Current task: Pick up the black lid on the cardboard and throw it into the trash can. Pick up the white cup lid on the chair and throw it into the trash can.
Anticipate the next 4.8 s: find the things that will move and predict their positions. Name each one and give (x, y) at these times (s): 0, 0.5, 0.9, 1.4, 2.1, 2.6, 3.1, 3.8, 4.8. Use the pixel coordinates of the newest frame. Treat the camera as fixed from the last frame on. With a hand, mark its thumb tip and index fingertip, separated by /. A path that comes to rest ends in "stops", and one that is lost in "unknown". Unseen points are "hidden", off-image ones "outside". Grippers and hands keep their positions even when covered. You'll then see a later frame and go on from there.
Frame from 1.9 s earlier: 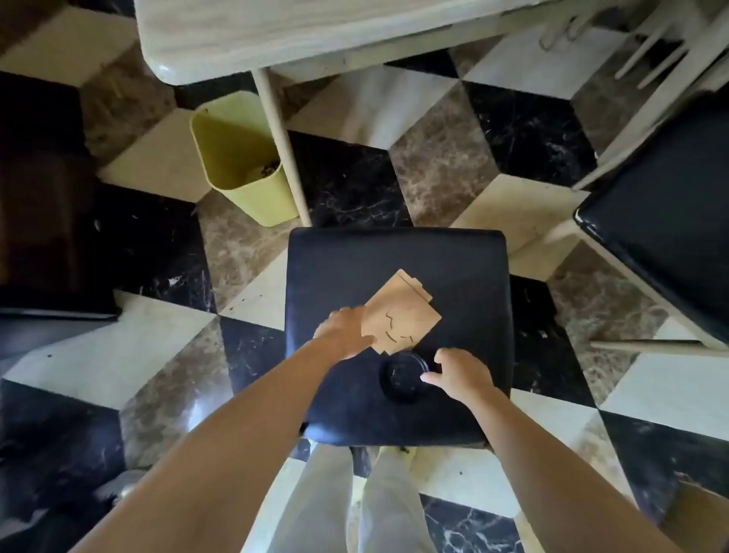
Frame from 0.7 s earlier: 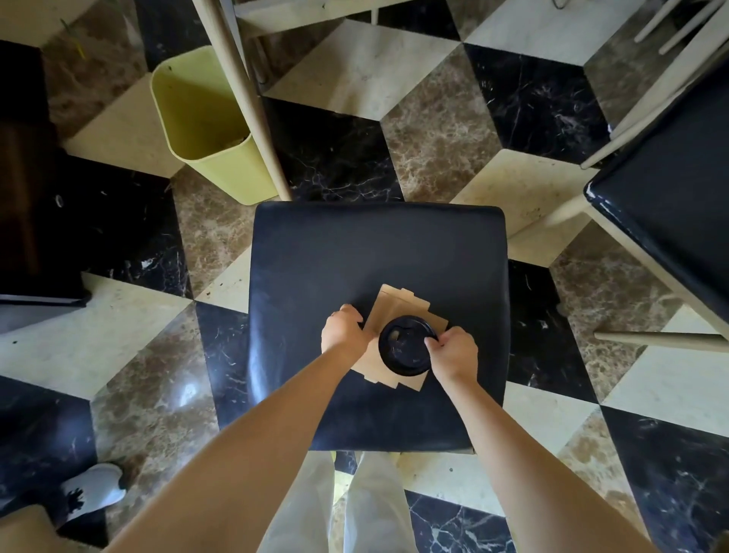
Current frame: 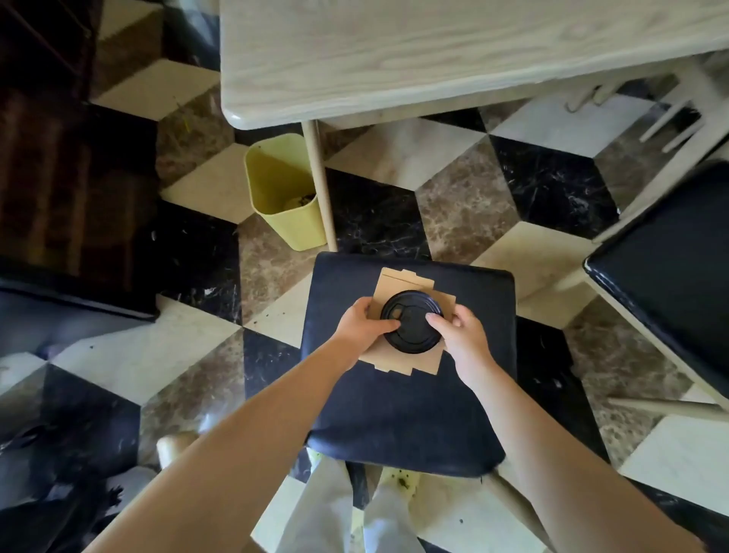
brown cardboard piece: (407, 322) (295, 278) (183, 256) (118, 202) (205, 132) (253, 160) (267, 148) hidden hidden
black cup lid: (411, 322) (317, 271) (232, 259) (190, 223) (261, 175) (302, 203) (293, 213) stops
left hand: (400, 323)/(381, 305) (281, 277)/(266, 257) (168, 260)/(166, 246) (99, 201)/(110, 196) (161, 41)/(161, 32) outside outside outside outside
right hand: (425, 317)/(430, 311) (309, 269)/(311, 255) (189, 252)/(213, 243) (123, 192)/(146, 189) (217, 125)/(231, 136) (275, 154)/(282, 154) (230, 164)/(272, 170) (171, 15)/(206, 45) outside

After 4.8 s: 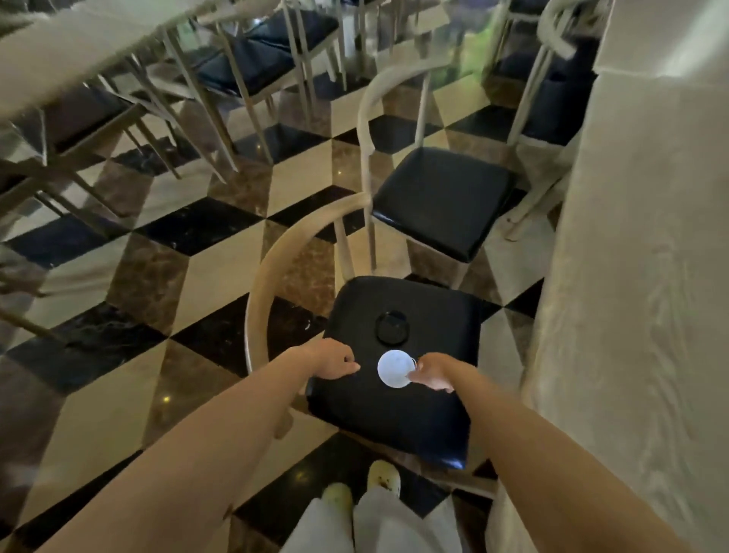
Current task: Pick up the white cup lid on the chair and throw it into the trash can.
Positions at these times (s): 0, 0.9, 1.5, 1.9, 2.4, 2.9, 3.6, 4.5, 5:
black cup lid: (392, 328) (392, 328) (402, 328) (417, 291) hidden hidden hidden hidden outside
white cup lid: (396, 368) (395, 368) (414, 372) (445, 315) (475, 268) (554, 298) outside outside outside
left hand: (360, 362)/(350, 366) (383, 324)/(378, 308) (390, 319)/(390, 320) (406, 286)/(412, 285) (466, 244)/(476, 257) (542, 289)/(556, 283) outside outside outside
right hand: (406, 375)/(419, 381) (408, 367)/(418, 369) (437, 377)/(434, 379) (468, 317)/(464, 321) (503, 273)/(500, 277) (573, 309)/(566, 304) outside outside outside

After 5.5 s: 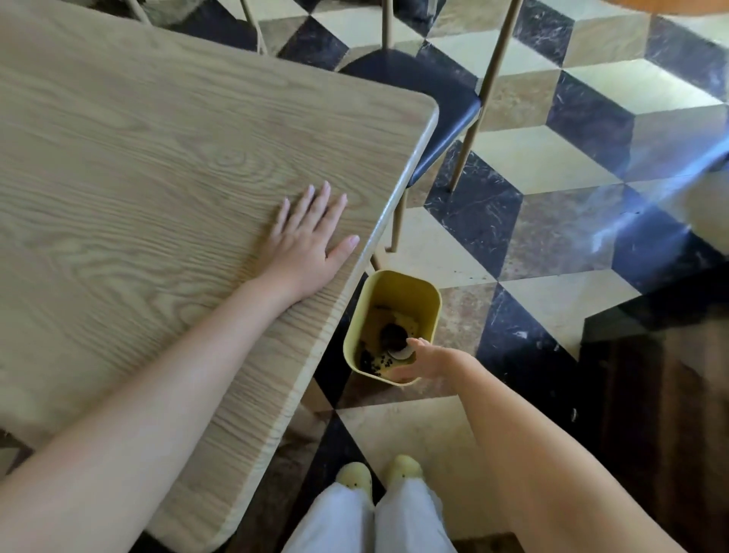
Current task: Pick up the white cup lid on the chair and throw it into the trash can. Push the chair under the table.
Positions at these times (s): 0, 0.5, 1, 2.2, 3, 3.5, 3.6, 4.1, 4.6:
wooden chair with black seat: (134, 522) (134, 522) (134, 522) (134, 522) outside outside outside outside outside
left hand: (350, 235)/(340, 192) (315, 253)/(310, 235) (151, 250)/(149, 274) outside outside outside outside outside outside
right hand: (385, 372)/(406, 338) (415, 276)/(431, 253) (257, 230)/(298, 211) outside outside outside outside outside outside

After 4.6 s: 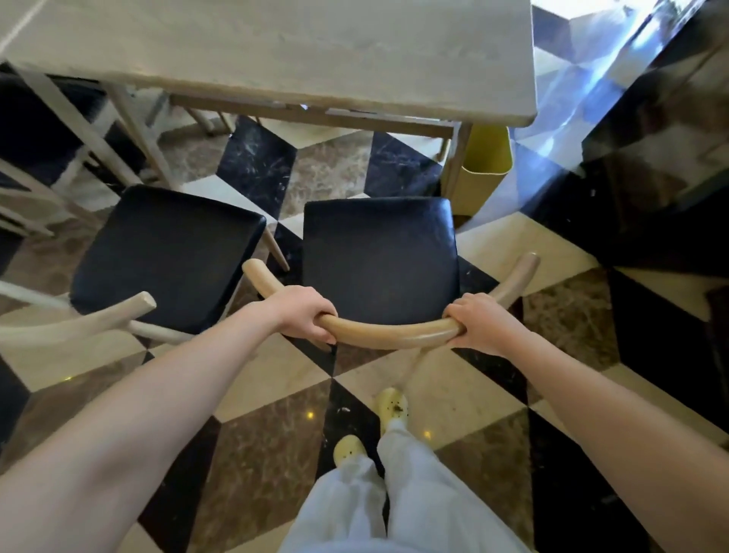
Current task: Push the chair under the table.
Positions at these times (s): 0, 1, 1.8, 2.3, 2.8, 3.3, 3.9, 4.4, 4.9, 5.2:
wooden chair with black seat: (379, 262) (377, 195) (375, 190) (376, 191) (376, 188) (378, 178) stops
left hand: (334, 337)/(339, 325) (334, 208)/(337, 206) (313, 171)/(319, 170) (315, 176)/(319, 175) (322, 178)/(324, 176) (319, 181)/(319, 145) (229, 281)/(234, 279) (20, 346)/(29, 357) outside outside
right hand: (442, 339)/(441, 321) (429, 218)/(427, 204) (403, 188)/(404, 175) (407, 189)/(407, 176) (401, 188)/(408, 178) (401, 190)/(429, 157) (274, 290)/(318, 274) (123, 321)/(155, 305) outside/(13, 339) outside/(11, 331)

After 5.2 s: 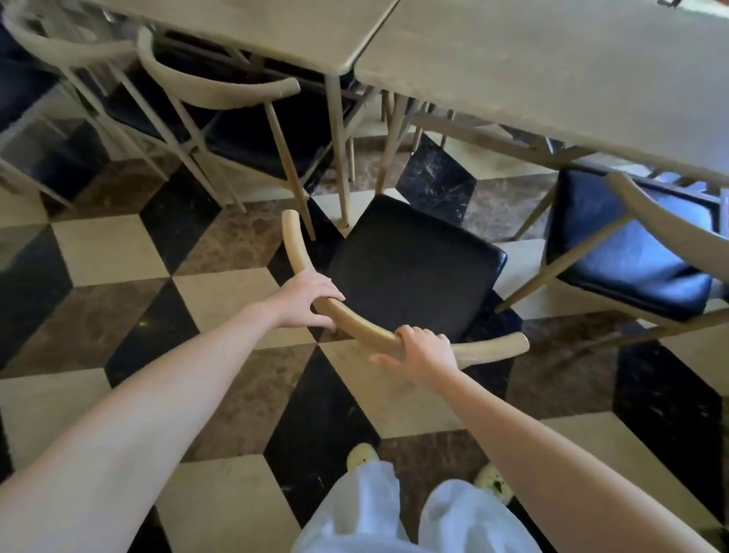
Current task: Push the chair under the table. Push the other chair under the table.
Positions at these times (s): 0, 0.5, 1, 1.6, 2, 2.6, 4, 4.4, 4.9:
wooden chair with black seat: (412, 274) (411, 271) (426, 256) (452, 211) (458, 193) (461, 183) (463, 175) (468, 170) (468, 170)
left hand: (336, 323)/(344, 298) (323, 300)/(335, 292) (347, 278)/(355, 274) (400, 216)/(405, 212) (407, 186)/(410, 182) (423, 162)/(422, 158) (438, 184)/(445, 143) (523, 222)/(534, 212) (727, 299)/(695, 297)
right hand: (372, 352)/(393, 340) (391, 338)/(399, 326) (421, 315)/(427, 297) (468, 251)/(471, 238) (473, 212)/(477, 203) (486, 188)/(489, 176) (494, 210)/(523, 190) (553, 272)/(575, 278) outside

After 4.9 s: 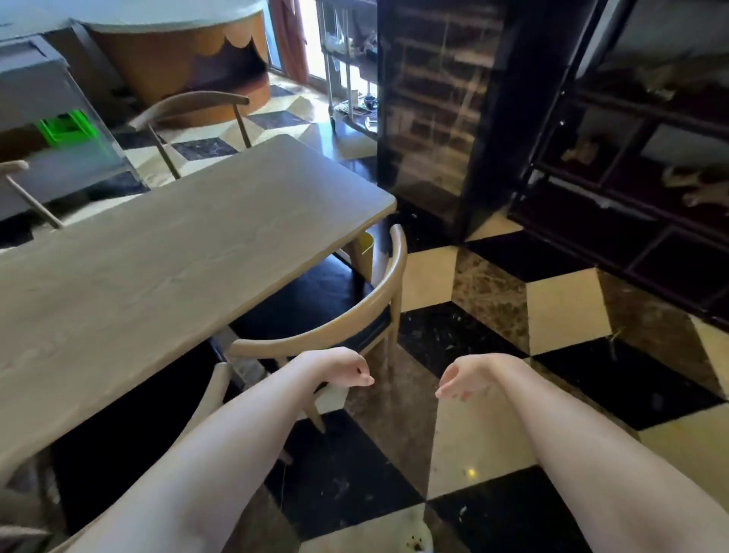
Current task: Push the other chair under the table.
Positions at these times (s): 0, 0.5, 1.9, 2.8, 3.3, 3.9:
left hand: (373, 379)/(364, 384) (437, 263)/(431, 267) (399, 157)/(394, 168) (320, 129)/(319, 141) (259, 101)/(264, 112) (209, 93)/(214, 103)
right hand: (434, 394)/(440, 388) (488, 291)/(488, 291) (426, 142)/(425, 150) (334, 112)/(331, 120) (255, 83)/(250, 92) (204, 96)/(202, 106)

